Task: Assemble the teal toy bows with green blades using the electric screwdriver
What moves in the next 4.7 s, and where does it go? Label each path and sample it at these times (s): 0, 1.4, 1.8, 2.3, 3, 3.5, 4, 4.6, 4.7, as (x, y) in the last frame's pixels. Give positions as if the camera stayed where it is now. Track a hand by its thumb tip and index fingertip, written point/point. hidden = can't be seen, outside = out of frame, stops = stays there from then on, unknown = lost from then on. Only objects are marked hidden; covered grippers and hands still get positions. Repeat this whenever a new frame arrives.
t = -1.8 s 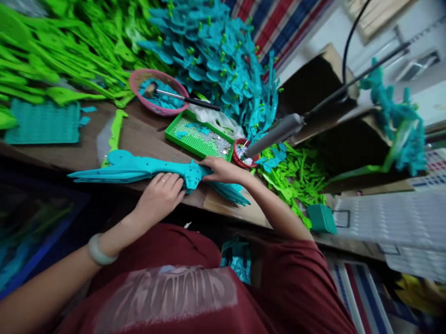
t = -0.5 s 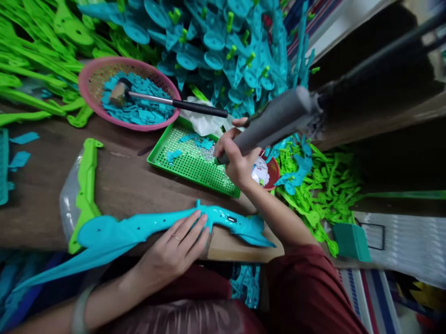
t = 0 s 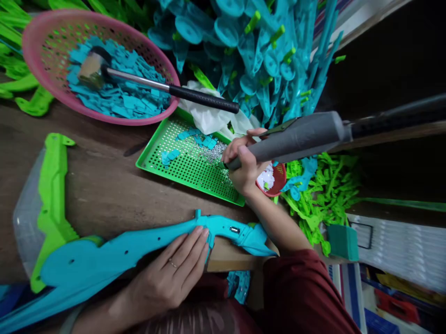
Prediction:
gray electric screwdriver: (289, 141) hidden (243, 110) (237, 108) (400, 109) (301, 139) (281, 130) (279, 132) (304, 145)
left hand: (197, 271)/(208, 246) (196, 271)/(208, 253) (197, 272)/(208, 250) (196, 263)/(208, 244) (214, 159)/(201, 162) (222, 238)/(225, 219) (193, 265)/(208, 246) (194, 260)/(208, 243) (195, 258)/(206, 242)
right hand: (241, 145)/(249, 134) (184, 245)/(189, 210) (187, 126)/(198, 106) (181, 126)/(192, 105) (292, 120)/(305, 91) (258, 142)/(263, 130) (239, 135)/(244, 127) (237, 132)/(244, 124) (254, 141)/(261, 129)

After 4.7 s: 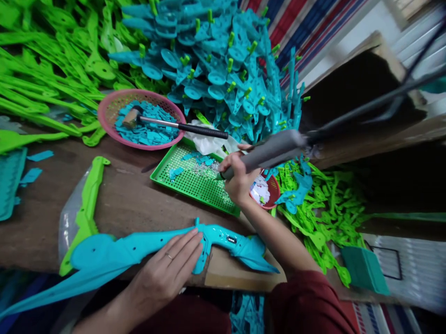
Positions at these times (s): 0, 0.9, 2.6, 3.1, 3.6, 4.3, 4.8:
teal toy bow with green blades: (199, 238) (198, 238) (195, 241) (199, 244) (199, 244) (208, 221) (203, 232)
gray electric screwdriver: (268, 152) (314, 247) hidden (267, 151) (264, 148) (355, 184) (346, 173)
small teal cover piece: (176, 173) (176, 173) (176, 173) (176, 173) (180, 169) (234, 227) (230, 229)
left hand: (192, 259)/(203, 244) (190, 264)/(202, 249) (232, 266)/(233, 271) (200, 212)/(205, 204) (173, 170)/(167, 174) (226, 232)/(228, 233) (233, 225)/(228, 232)
right hand: (235, 152)/(242, 145) (219, 223)/(222, 205) unknown

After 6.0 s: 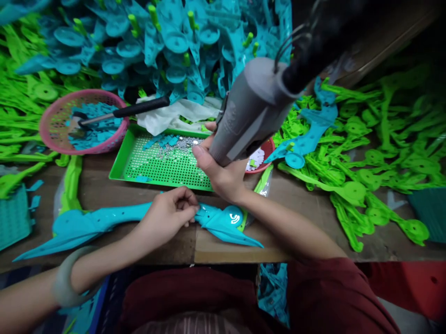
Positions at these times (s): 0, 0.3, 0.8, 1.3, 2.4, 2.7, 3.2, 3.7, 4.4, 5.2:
teal toy bow with green blades: (164, 210) (160, 214) (160, 218) (161, 218) (169, 227) (165, 228) (164, 230) (169, 229) (138, 257) (142, 265)
gray electric screwdriver: (249, 111) (270, 124) hidden hidden (231, 101) (276, 126) (262, 264) (237, 223) (249, 85) (249, 85)
left hand: (199, 206)/(195, 208) (194, 229)/(204, 216) (197, 235)/(203, 224) (192, 238)/(203, 230) (223, 244)/(234, 229) (222, 252)/(232, 234) (219, 255)/(229, 254) (228, 251)/(233, 245) (209, 286)/(220, 278) (208, 289)/(215, 272)

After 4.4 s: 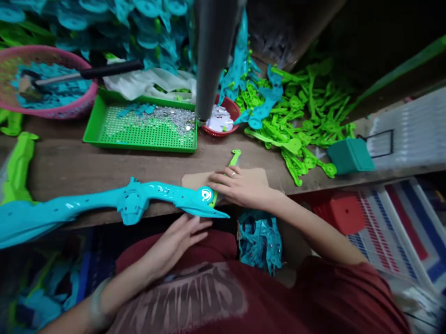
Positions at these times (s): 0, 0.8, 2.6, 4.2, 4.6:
teal toy bow with green blades: (132, 199) (121, 206) (128, 194) (139, 202) (148, 203)
gray electric screwdriver: (215, 46) (215, 46) (218, 43) (250, 150) (222, 78)
left hand: (199, 217)/(207, 215) (198, 217)/(203, 215) (192, 183)/(194, 177) (196, 204)/(207, 196) (202, 199)/(212, 187)
right hand: (223, 197)/(210, 188) (221, 253)/(216, 229) (177, 80)/(168, 58) (196, 170)/(194, 149) (173, 92)/(176, 89)

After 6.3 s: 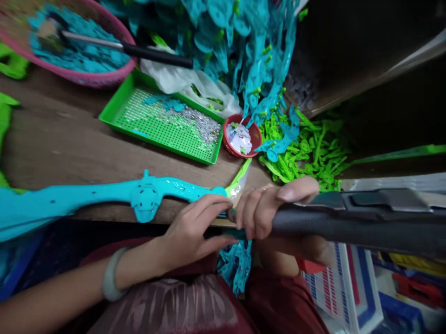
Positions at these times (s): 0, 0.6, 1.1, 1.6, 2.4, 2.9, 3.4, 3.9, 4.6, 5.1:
teal toy bow with green blades: (146, 196) (143, 194) (143, 194) (143, 194) (143, 194) (143, 194) (143, 194) (143, 194) (145, 191) (175, 184)
gray electric screwdriver: (352, 221) (293, 90) (297, 99) (314, 93) outside hidden outside outside (287, 82) (258, 110)
left hand: (229, 228)/(227, 208) (196, 203)/(208, 205) unknown
right hand: (316, 258)/(296, 203) (285, 159)/(240, 117) (270, 94)/(260, 99) (326, 82)/(298, 85) outside/(416, 78) unknown

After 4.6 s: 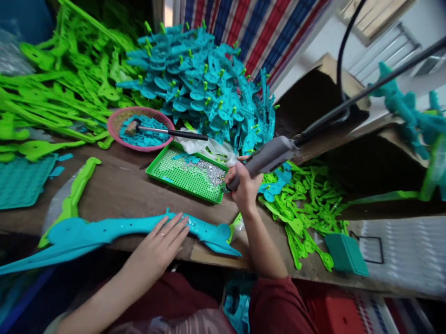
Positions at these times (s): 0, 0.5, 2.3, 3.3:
teal toy bow with green blades: (167, 225) (189, 221) (195, 227) (199, 226)
gray electric screwdriver: (263, 160) (250, 170) hidden (195, 135)
left hand: (178, 244)/(192, 229) (196, 244)/(208, 230) (190, 253)/(200, 241) (133, 286)/(146, 279)
right hand: (239, 164)/(242, 162) (224, 170)/(229, 167) unknown

